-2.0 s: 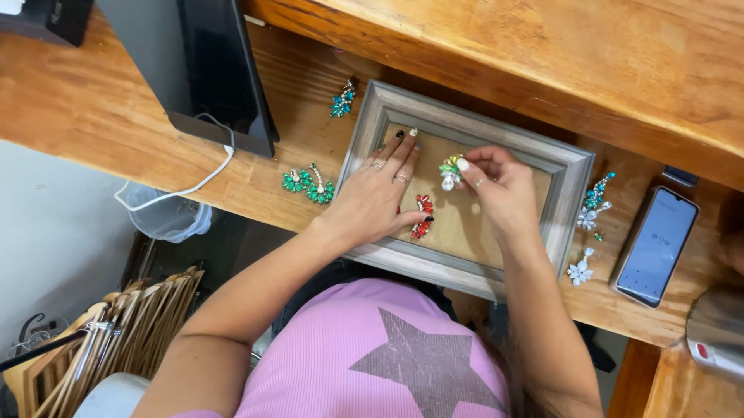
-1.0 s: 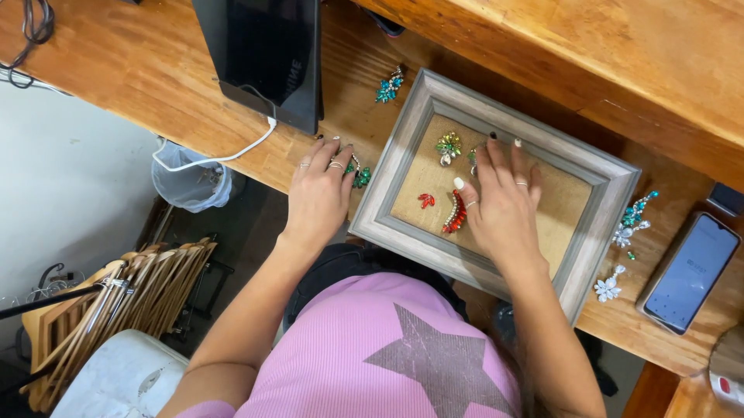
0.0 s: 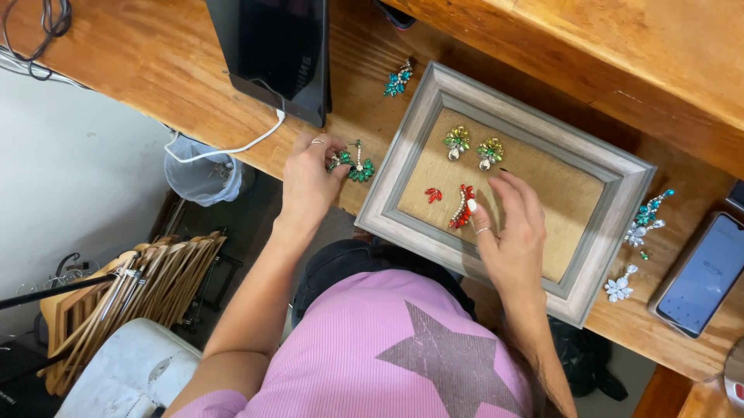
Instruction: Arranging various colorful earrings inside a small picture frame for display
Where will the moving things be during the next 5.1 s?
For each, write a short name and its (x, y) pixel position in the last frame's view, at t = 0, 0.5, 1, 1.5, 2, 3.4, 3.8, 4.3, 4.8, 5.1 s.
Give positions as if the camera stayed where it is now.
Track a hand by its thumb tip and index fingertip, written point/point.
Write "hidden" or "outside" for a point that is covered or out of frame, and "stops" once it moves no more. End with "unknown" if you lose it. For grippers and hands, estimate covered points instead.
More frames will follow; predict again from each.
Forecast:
green fan earring: (338, 161) (416, 183) (472, 219) (500, 230) (495, 230) (524, 231) stops
green fan earring: (360, 170) (360, 170) (360, 170) (360, 170) (360, 170) (463, 217) (542, 254) (521, 244) (519, 244) (532, 242)
silver flower earring: (618, 287) (618, 287) (618, 287) (618, 287) (618, 287) (618, 287) (618, 287) (618, 287) (619, 287) (599, 287)
left hand: (347, 170)/(341, 149) (417, 196)/(412, 173) (476, 235)/(475, 210) (496, 210)/(510, 213) (476, 172)/(488, 168) (478, 194)/(484, 184) (548, 228)/(552, 227) (537, 221)/(535, 220) (545, 220)/(543, 208) (549, 207)/(564, 213)
right hand: (477, 205)/(490, 180) (463, 212)/(465, 195) (481, 221)/(487, 216) (510, 226)/(516, 222) (511, 232)/(511, 230) (497, 238)/(512, 218) (538, 261)/(539, 251) (530, 251)/(515, 266) (636, 279)/(645, 283) (608, 273)/(618, 279)

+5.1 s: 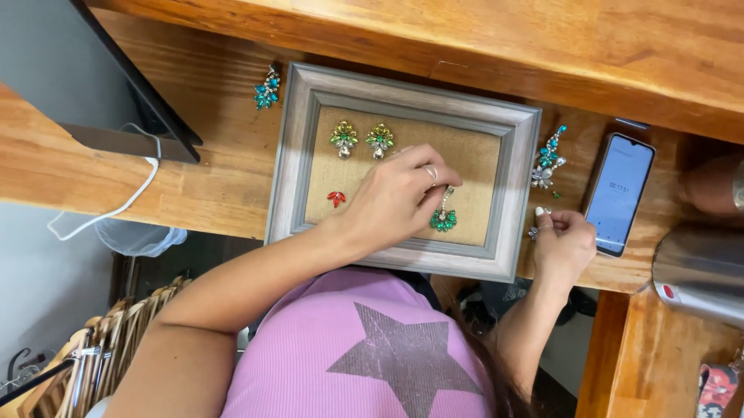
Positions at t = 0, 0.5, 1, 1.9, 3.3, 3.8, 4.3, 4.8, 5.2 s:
silver flower earring: (535, 231) (495, 202) (409, 160) stops
teal drop earring: (551, 149) (551, 149) (551, 149) (551, 156) (437, 163) stops
teal drop earring: (267, 89) (267, 89) (267, 89) (272, 96) (390, 212) (434, 231) (473, 178) (471, 168) (471, 168)
left hand: (441, 184)/(455, 186) (336, 202)/(352, 201) (291, 138)/(282, 92) (268, 107)/(283, 83) (395, 213)/(384, 159) (436, 241)/(435, 180) (414, 242)/(411, 182) (413, 248)/(417, 219) (420, 261)/(425, 236)
right hand: (540, 216)/(551, 218) (502, 177)/(512, 174) (415, 144)/(423, 138) (554, 130)/(565, 135) (438, 193)/(429, 188) (449, 212)/(462, 194) (483, 162)/(490, 144) (552, 144)/(565, 143) (551, 158)/(561, 165)

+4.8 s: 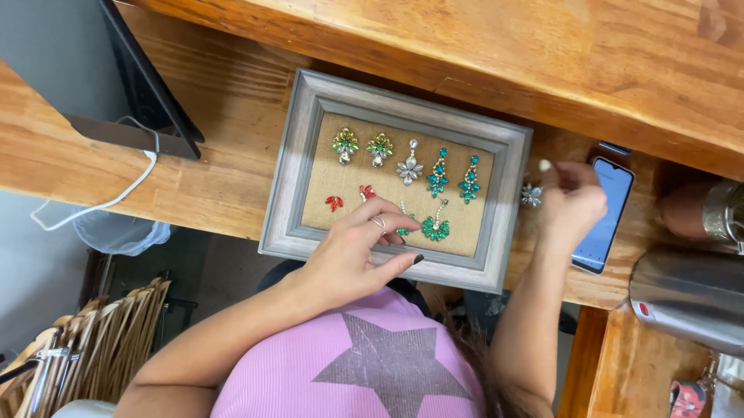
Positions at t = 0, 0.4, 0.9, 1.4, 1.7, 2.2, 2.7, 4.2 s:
silver flower earring: (531, 195) (535, 202) (480, 243) (459, 231) (450, 231) stops
small green stud earring: (544, 213) (544, 213) (544, 213) (544, 213) (546, 213) (481, 218) (384, 226) (343, 189)
left hand: (412, 255)/(417, 228) (419, 268)/(424, 244) (374, 246)/(378, 231) (369, 241)/(372, 230) (366, 238)/(369, 228) (358, 235)/(361, 227) (383, 242)/(385, 213) (322, 165)/(325, 153)
right hand: (543, 165)/(555, 165) (542, 179)/(550, 185) (488, 228)/(501, 221) (465, 217)/(481, 213) (553, 216)/(573, 213) (545, 218)/(553, 218) (387, 226)/(391, 219) (489, 228)/(489, 220)

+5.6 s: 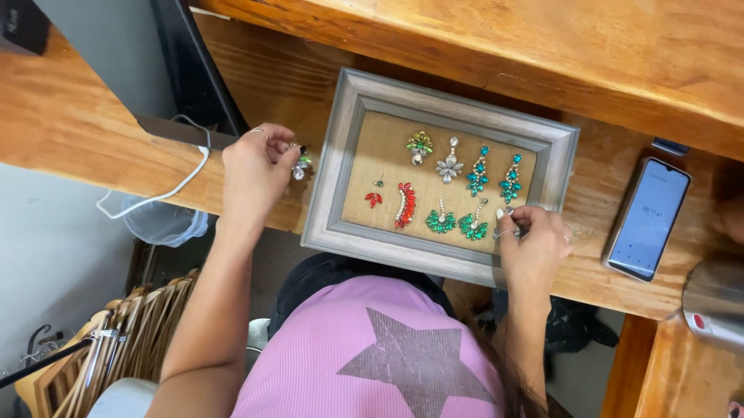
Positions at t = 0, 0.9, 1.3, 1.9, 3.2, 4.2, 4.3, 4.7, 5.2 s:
green fan earring: (472, 226) (472, 226) (472, 226) (470, 227) (524, 243) (571, 192) stops
silver flower earring: (505, 229) (562, 236) stops
curved red crystal earring: (405, 204) (405, 204) (410, 201) hidden (305, 124) stops
left hand: (294, 153)/(292, 140) (363, 182)/(362, 175) (422, 216)/(402, 186) (409, 215)/(405, 177) (303, 117)/(301, 104) (364, 178)/(360, 168) (366, 176)/(363, 165) (393, 153)/(401, 141) (421, 160)/(418, 133)
right hand: (506, 217)/(515, 218) (581, 226)/(582, 227) (573, 219)/(582, 222) (483, 207)/(494, 202) (555, 227)/(564, 228) (582, 168)/(591, 165) (582, 166)/(591, 163) (579, 190)/(593, 183) (551, 220)/(558, 214)

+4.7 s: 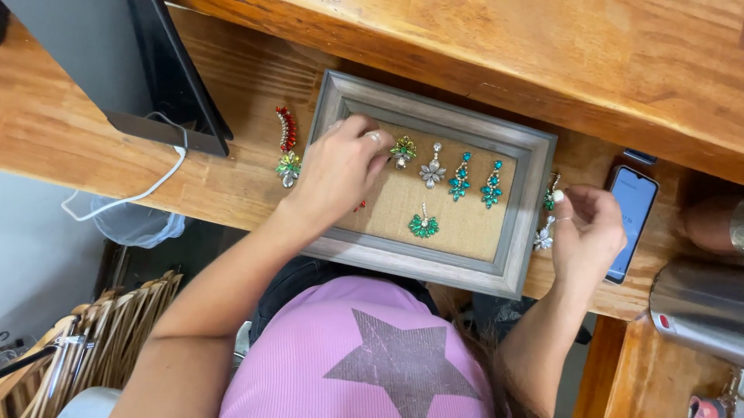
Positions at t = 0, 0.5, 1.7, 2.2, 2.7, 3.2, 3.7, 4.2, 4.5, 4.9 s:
yellow-green crystal earring: (402, 151) (409, 149) (264, 190) (274, 181) stops
teal drop earring: (492, 186) (492, 186) (497, 171) (494, 163) (582, 236) (565, 232) (566, 239) stops
small green stud earring: (367, 190) (367, 190) (367, 190) (367, 190) (367, 190) (368, 191) (368, 192) (335, 163) (320, 161) (300, 159)
left hand: (379, 158)/(388, 146) (407, 164)/(404, 137) (259, 185)/(258, 175) (287, 182)/(271, 153) (348, 203)/(347, 190) (367, 203)/(374, 189) (371, 199)/(362, 188) (323, 171)/(326, 166) (265, 156)/(270, 159) (276, 159)/(276, 153)
right hand: (559, 197)/(572, 190) (532, 226)/(540, 219) (509, 175)/(510, 167) (495, 165)/(503, 159) (595, 205)/(606, 205) (577, 225)/(574, 218) (526, 229)/(533, 220) (470, 221)/(469, 219) (461, 220)/(461, 220) (458, 221)/(458, 218)

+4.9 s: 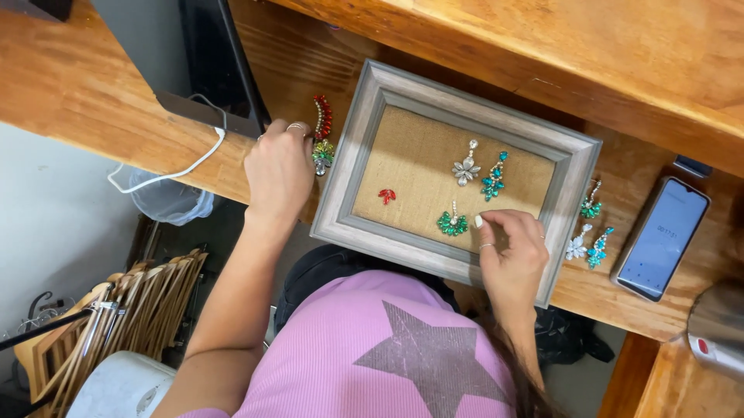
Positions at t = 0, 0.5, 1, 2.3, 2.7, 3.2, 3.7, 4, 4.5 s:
green fan earring: (452, 223) (448, 217) (462, 214) hidden hidden hidden hidden (565, 264) (565, 264)
teal drop earring: (494, 178) (494, 178) (494, 178) (494, 178) (494, 178) (492, 177) (512, 182) (615, 239) (580, 220)
small green stud earring: (330, 145) (307, 141) stops
small red leaf earring: (386, 195) (389, 192) (388, 191) hidden (298, 183) stops
left hand: (306, 145)/(306, 140) (395, 201)/(385, 186) (390, 200)/(384, 188) (281, 198)/(287, 194) (297, 190)/(290, 178) (382, 175)/(385, 162) (460, 158)/(458, 157) (457, 157)/(475, 155) (477, 153)/(479, 133)
right hand: (484, 221)/(485, 218) (450, 204)/(462, 204) (478, 202)/(480, 206) (557, 228)/(570, 225) (544, 212)/(551, 206) (504, 163)/(518, 151) (519, 174)/(526, 164) (634, 217)/(648, 213) (589, 204)/(597, 197)

